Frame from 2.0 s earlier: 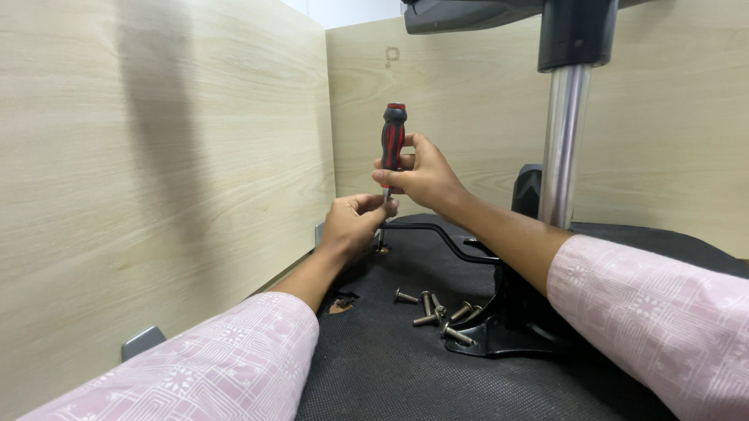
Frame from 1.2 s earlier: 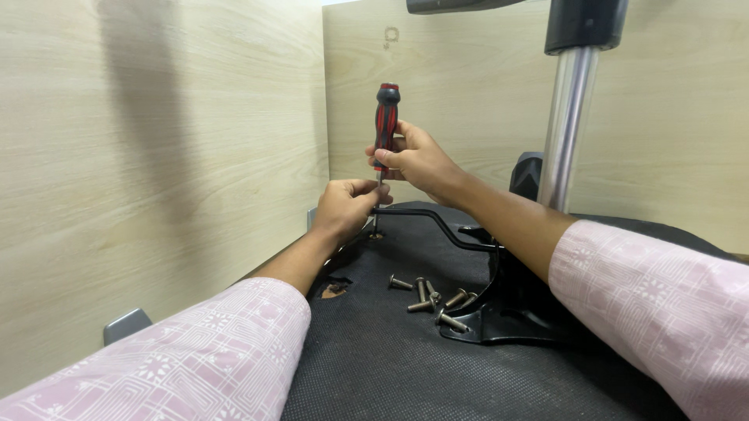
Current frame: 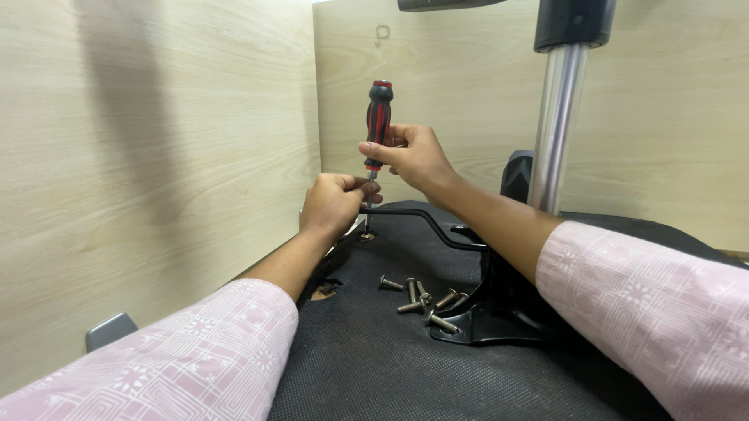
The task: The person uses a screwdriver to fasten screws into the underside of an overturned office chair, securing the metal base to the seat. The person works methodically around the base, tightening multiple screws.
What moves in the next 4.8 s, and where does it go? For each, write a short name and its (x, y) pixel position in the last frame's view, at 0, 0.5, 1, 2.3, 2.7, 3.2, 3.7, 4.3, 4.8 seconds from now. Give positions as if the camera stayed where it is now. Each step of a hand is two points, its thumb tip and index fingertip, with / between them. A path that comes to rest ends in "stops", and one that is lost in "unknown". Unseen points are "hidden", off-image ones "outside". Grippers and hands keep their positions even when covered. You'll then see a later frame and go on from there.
right hand: (363, 148)/(371, 147) (360, 147)/(373, 126) (362, 143)/(380, 109) (367, 158)/(404, 72) (365, 163)/(402, 81) (363, 165)/(398, 78) (370, 159)/(415, 74) (372, 155)/(409, 76) (368, 152)/(408, 72)

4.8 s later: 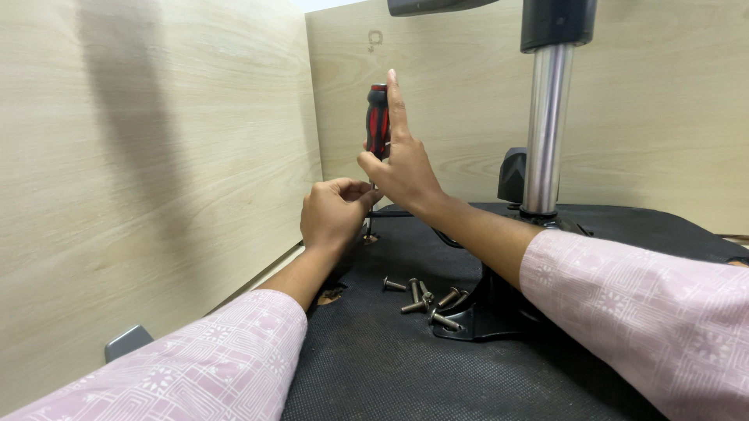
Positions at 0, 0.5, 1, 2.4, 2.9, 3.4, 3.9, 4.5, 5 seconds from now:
right hand: (364, 156)/(400, 75) (368, 156)/(407, 83) (366, 161)/(398, 81) (355, 167)/(391, 86) (363, 162)/(389, 77) (353, 166)/(385, 104) (371, 162)/(398, 100) (351, 166)/(385, 95) (359, 166)/(381, 92)

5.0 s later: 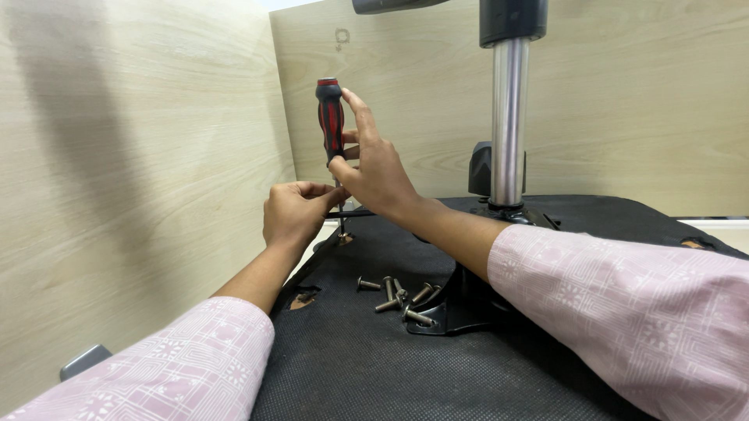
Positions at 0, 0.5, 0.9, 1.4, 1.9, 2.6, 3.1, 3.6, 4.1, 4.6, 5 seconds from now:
red and black screwdriver: (334, 136) (334, 135) (347, 134) (350, 134) (338, 132) (332, 133) (332, 130) (341, 130) stops
left hand: (351, 192)/(338, 201) (339, 181)/(351, 188) (347, 191)/(346, 186) (349, 186)/(349, 181) (349, 193)/(337, 191) (339, 167)/(346, 173) (336, 160)/(337, 149) (341, 160)/(332, 151) (340, 167)/(340, 156) (341, 163)/(344, 160) (333, 159)/(338, 153)
right hand: (329, 164)/(347, 89) (332, 164)/(350, 95) (318, 162)/(360, 93) (335, 154)/(367, 86) (334, 151)/(358, 93) (324, 152)/(346, 93) (335, 145)/(344, 91) (338, 140)/(361, 80) (334, 148)/(361, 77) (322, 148)/(358, 74) (337, 144)/(352, 88)

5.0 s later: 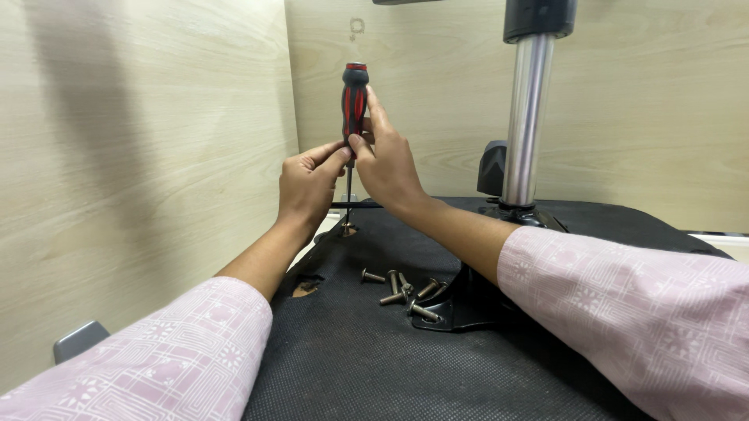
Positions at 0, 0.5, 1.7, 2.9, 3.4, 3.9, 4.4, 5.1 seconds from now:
red and black screwdriver: (352, 120) (350, 120) (346, 118) (351, 119) (348, 117) (340, 117) (349, 118) (336, 117)
left hand: (346, 150)/(350, 144) (351, 155)/(345, 146) (357, 157)/(344, 148) (359, 169)/(351, 154) (341, 173)/(348, 155) (342, 173)/(340, 156) (344, 181)/(349, 176) (357, 178)/(351, 181)
right hand: (351, 135)/(370, 79) (347, 132)/(350, 106) (341, 131)/(350, 114) (333, 133)/(346, 106) (341, 125)/(349, 94) (340, 129)/(339, 120) (332, 131)/(337, 134) (330, 139)/(340, 113)

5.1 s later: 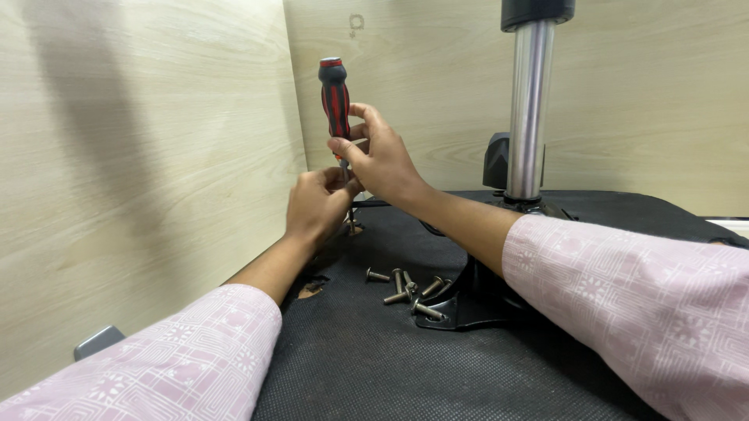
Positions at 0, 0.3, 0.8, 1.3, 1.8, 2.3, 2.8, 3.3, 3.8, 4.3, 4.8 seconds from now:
red and black screwdriver: (338, 117) (341, 115) (350, 116) (353, 130) (383, 110) (412, 64) (435, 138) (556, 165) (640, 62) (471, 107) (454, 118)
metal screw: (352, 226) (353, 225) (357, 225) (361, 224) (356, 225) (354, 174) (408, 259) (447, 266) stops
left hand: (362, 178)/(356, 181) (351, 172)/(362, 179) (363, 177)/(358, 188) (356, 177)/(359, 174) (362, 216)/(356, 213) (359, 164)/(351, 159) (406, 257)/(407, 244) (427, 219)/(427, 211) (433, 150)/(442, 146) (452, 185)/(453, 176) (451, 180)/(450, 183)
right hand: (334, 140)/(343, 113) (334, 137)/(338, 122) (345, 130)/(351, 114) (345, 150)/(347, 117) (368, 123)/(386, 99) (387, 73)/(408, 59) (431, 126)/(439, 145) (568, 189)/(534, 158) (627, 61)/(625, 56) (457, 114)/(468, 104) (445, 121)/(457, 110)

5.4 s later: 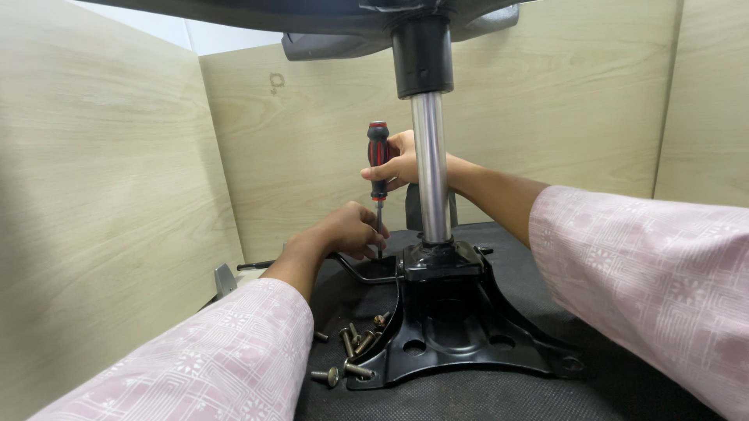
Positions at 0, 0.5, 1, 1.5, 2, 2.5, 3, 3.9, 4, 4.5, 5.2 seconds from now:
left hand: (381, 239)/(386, 238) (379, 235)/(383, 238) (389, 214)/(391, 216) (386, 214)/(390, 217) (384, 230)/(386, 224) (379, 229)/(380, 229) (381, 228)/(377, 230) (384, 193)/(370, 184) (379, 185)/(382, 192) (382, 192)/(376, 191) (383, 187)/(384, 190)
right hand: (365, 174)/(374, 165) (370, 174)/(381, 148) (373, 177)/(380, 164) (366, 178)/(379, 168) (368, 181)/(378, 170) (366, 182)/(379, 169) (360, 175)/(370, 166) (362, 175)/(370, 157) (364, 174)/(368, 159) (367, 173)/(372, 159) (365, 173)/(374, 166)

